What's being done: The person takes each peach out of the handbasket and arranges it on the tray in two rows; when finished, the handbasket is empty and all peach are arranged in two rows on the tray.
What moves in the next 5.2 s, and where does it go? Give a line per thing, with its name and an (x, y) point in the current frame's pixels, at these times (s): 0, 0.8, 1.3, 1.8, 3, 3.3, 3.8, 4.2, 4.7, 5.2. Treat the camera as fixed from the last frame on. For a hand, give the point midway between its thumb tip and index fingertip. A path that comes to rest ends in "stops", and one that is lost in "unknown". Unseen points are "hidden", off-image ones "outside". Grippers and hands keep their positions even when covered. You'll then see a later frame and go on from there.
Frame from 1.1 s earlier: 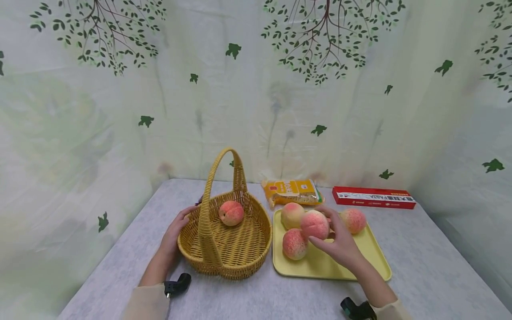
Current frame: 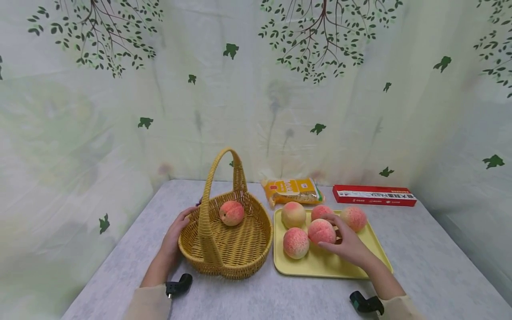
pink peach: (321, 233) (324, 239) (325, 242) stops
right hand: (311, 230) (314, 234) (315, 236) (316, 237) (323, 218) (317, 219) (308, 215) (298, 210) (279, 205) (258, 206)

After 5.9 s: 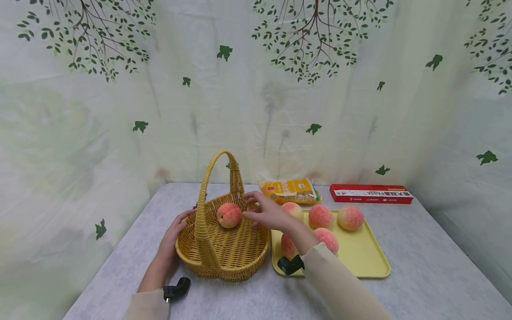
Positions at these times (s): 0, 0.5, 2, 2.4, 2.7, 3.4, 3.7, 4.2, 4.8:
right hand: (235, 205) (226, 206) (220, 205) (220, 205) (220, 208) (218, 213) (218, 215) (217, 216) (214, 211)

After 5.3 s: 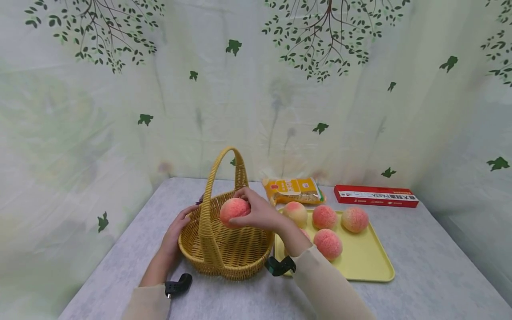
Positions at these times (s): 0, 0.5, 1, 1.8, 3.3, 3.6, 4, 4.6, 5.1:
pink peach: (234, 213) (243, 216) (250, 218) (268, 219) (320, 223) (328, 221) (340, 218) (354, 224) (359, 232)
right hand: (225, 210) (233, 212) (241, 215) (258, 215) (307, 217) (315, 217) (327, 211) (338, 219) (344, 226)

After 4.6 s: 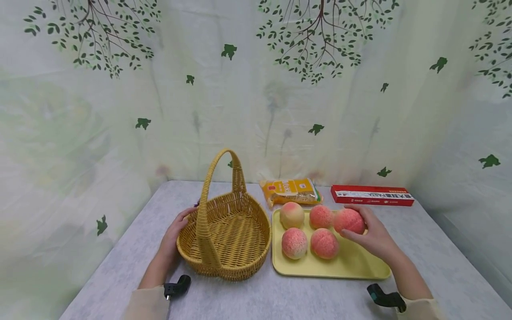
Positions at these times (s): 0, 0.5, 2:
pink peach: (350, 223) (355, 231) (355, 246)
right hand: (334, 218) (340, 225) (341, 243)

